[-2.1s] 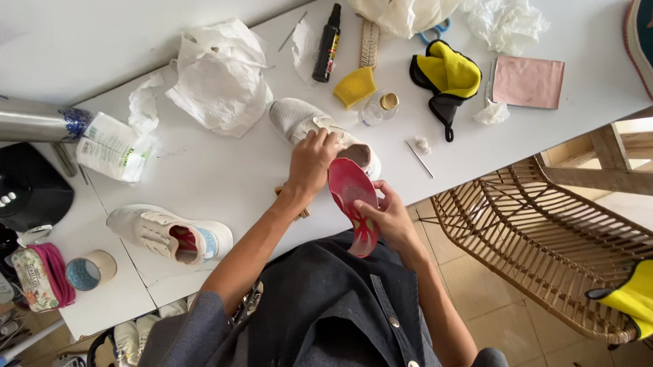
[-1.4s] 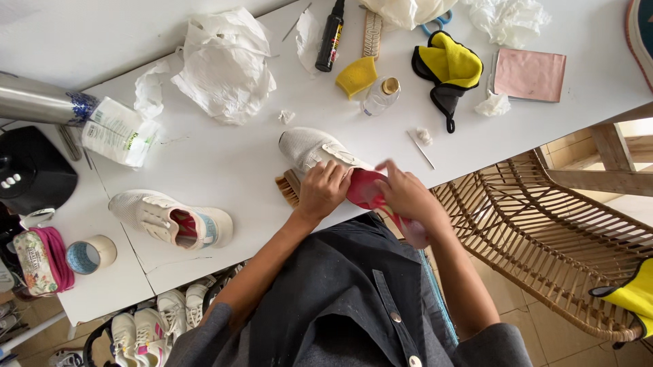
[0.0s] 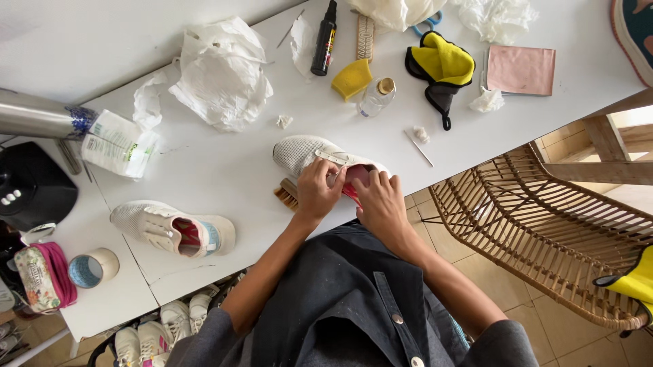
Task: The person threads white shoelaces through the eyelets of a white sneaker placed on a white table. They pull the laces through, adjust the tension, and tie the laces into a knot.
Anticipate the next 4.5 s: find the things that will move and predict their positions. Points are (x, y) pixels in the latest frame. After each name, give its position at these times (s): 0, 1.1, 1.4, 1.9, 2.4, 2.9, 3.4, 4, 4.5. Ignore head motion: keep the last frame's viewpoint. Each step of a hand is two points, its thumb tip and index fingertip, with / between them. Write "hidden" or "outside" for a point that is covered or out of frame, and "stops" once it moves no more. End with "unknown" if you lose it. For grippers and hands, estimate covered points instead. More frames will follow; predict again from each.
white sneaker: (326, 163) (318, 157) (321, 158) (315, 158) (311, 160) (308, 162) (316, 159) (318, 157) (305, 161)
red insole: (354, 183) (351, 171) (354, 167) (349, 170) (344, 173) (348, 170) hidden hidden hidden
left hand: (346, 168)/(335, 174) (344, 163)/(333, 169) (344, 163)/(333, 169) (336, 163)/(327, 169) (335, 162)/(324, 169) (340, 174)/(338, 170) (339, 171)/(337, 173) (341, 163)/(336, 167) (332, 159)/(329, 164)
right hand: (363, 211)/(358, 187) (359, 186)/(360, 177) (354, 185)/(353, 180) (338, 175)/(336, 174) (343, 181)/(341, 174) (361, 171)/(356, 171) (356, 190)/(356, 191) (355, 197)/(355, 190) (350, 189)/(350, 178)

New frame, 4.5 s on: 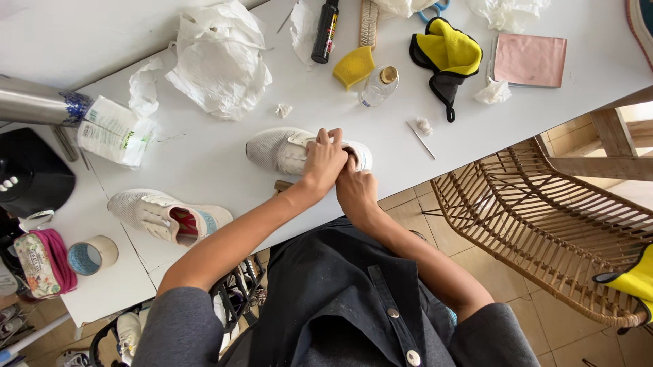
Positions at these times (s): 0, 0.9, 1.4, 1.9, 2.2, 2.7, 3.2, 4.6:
white sneaker: (304, 153) (308, 163) (307, 160) (309, 165) (306, 164) (276, 121) (246, 196) (246, 190)
small wooden shoe brush: (283, 187) (283, 187) (283, 187) (283, 187) (283, 187) (283, 187) (303, 219) (302, 171)
left hand: (331, 151)/(328, 156) (333, 160)/(332, 157) (338, 149)/(339, 153) (336, 151)/(338, 152) (334, 161)/(340, 153) (268, 146)/(275, 114) (225, 179)/(221, 170) (204, 173)/(195, 186)
right hand: (349, 182)/(349, 171) (331, 195)/(346, 161) (331, 197)/(345, 177) (336, 196)/(350, 179) (331, 199)/(343, 166) (298, 160)/(280, 106) (308, 226)/(302, 209) (237, 173)/(236, 165)

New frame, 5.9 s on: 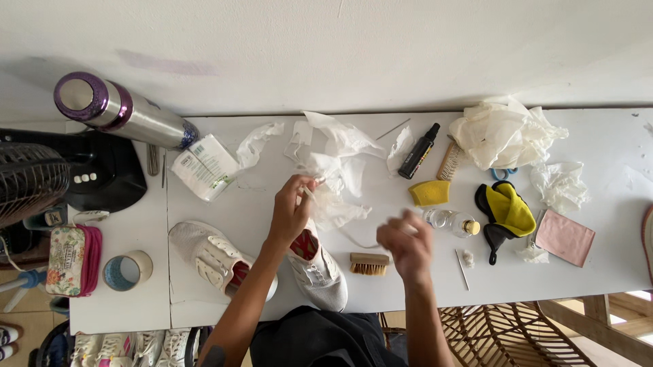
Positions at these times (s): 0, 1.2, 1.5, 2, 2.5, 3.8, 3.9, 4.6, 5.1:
white shoelace: (352, 241) (305, 259) (341, 264) (315, 290) (319, 279) (316, 292) (323, 292) (333, 288) (335, 285)
crumpled white tissue wrapping: (333, 168) (329, 204) stops
left hand: (312, 185)/(317, 185) (257, 251)/(277, 266) (256, 318)/(261, 325) (269, 321)/(278, 307) (321, 288)/(313, 288) (297, 319)/(283, 324) (285, 327)/(274, 333) (328, 280)/(329, 276) (334, 277)/(332, 278)
right hand: (389, 236)/(406, 236) (336, 251)/(327, 245) (397, 185)/(386, 201) (346, 230)/(349, 230) (326, 278)/(325, 275) (339, 276)/(334, 274) (358, 268)/(353, 265) (339, 282)/(346, 276) (335, 278)/(341, 275)

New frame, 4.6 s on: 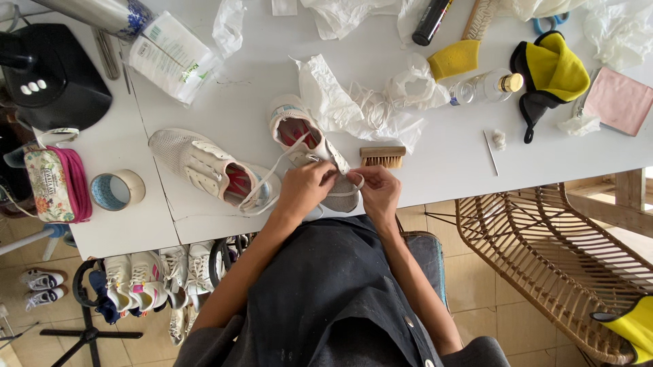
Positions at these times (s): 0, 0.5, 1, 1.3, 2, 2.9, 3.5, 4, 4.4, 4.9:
white shoelace: (342, 183) (343, 180) (343, 179) (337, 180) (331, 178) (331, 185) (334, 175) (335, 176) (329, 179) (339, 175)
left hand: (335, 176)/(336, 173) (341, 171)/(339, 172) (340, 171)/(336, 174) (327, 171)/(326, 173) (329, 172)/(328, 163) (319, 190)/(315, 202) (312, 186)/(310, 199) (312, 187)/(311, 199) (325, 187)/(316, 200) (309, 186)/(311, 203)
right hand: (347, 174)/(355, 167) (342, 172)/(349, 169) (339, 174)/(342, 160) (342, 172)/(337, 161) (344, 176)/(342, 161) (346, 170)/(348, 174) (367, 157)/(371, 162) (371, 156)/(379, 163) (315, 191)/(313, 174) (399, 152)/(401, 151)

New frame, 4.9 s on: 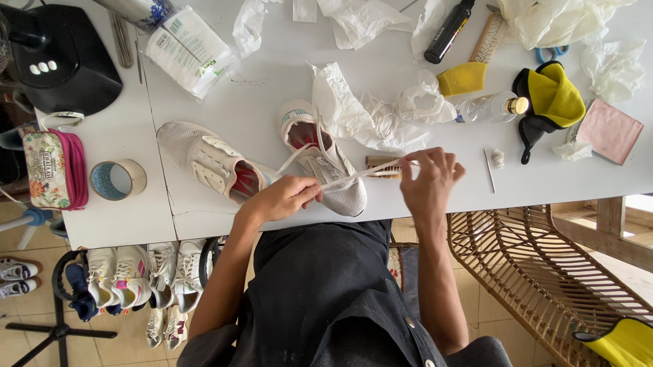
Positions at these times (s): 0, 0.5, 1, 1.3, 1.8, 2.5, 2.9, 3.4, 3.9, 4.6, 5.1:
white shoelace: (347, 179) (339, 188) (339, 187) (327, 190) (333, 188) (335, 184) (341, 182) (339, 182) stops
left hand: (318, 189)/(318, 205) (315, 193)/(315, 208) (318, 194)/(315, 210) (313, 189)/(308, 207) (326, 200)/(322, 201) (327, 202)/(324, 192) (325, 175)/(329, 174) (322, 190)/(326, 177) (324, 180)/(328, 178) (353, 226)/(329, 222) (354, 227)/(334, 223)
right hand: (406, 162)/(408, 161) (355, 188)/(355, 186) (357, 179)/(358, 168) (322, 198)/(318, 195) (336, 191)/(339, 190) (329, 194)/(328, 189) (333, 192)/(335, 188) (331, 190)/(332, 190) (326, 186)/(331, 182) (333, 184)/(333, 197) (334, 186)/(339, 207)

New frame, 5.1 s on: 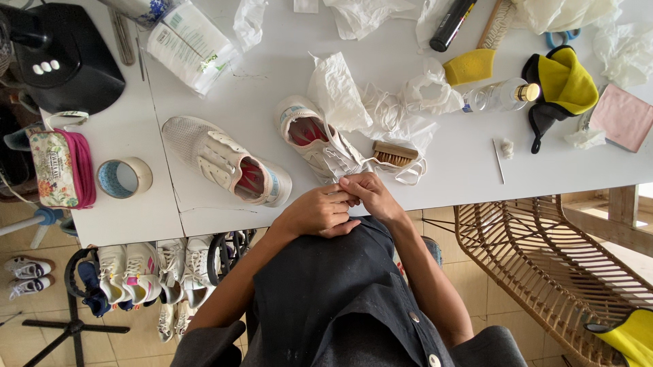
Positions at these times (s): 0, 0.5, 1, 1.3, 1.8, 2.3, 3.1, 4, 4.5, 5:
white shoelace: (342, 173) (341, 173) (342, 171) (341, 170) (342, 170) (336, 166) (334, 164) (337, 174) (322, 166) (312, 158)
left hand: (362, 221)/(341, 217) (361, 228)/(341, 222) (360, 227)/(341, 221) (363, 228)/(343, 222) (363, 225)/(345, 224) (325, 178)/(326, 171) (325, 176)/(326, 167) (337, 184)/(338, 169) (281, 152)/(274, 147) (318, 159)/(309, 146)
right hand: (341, 180)/(346, 200) (336, 182)/(341, 202) (333, 181)/(342, 202) (333, 178)/(348, 201) (334, 177)/(345, 203) (332, 178)/(335, 185) (335, 169)/(334, 169) (329, 175)/(332, 175) (345, 123)/(342, 132) (317, 155)/(318, 152)

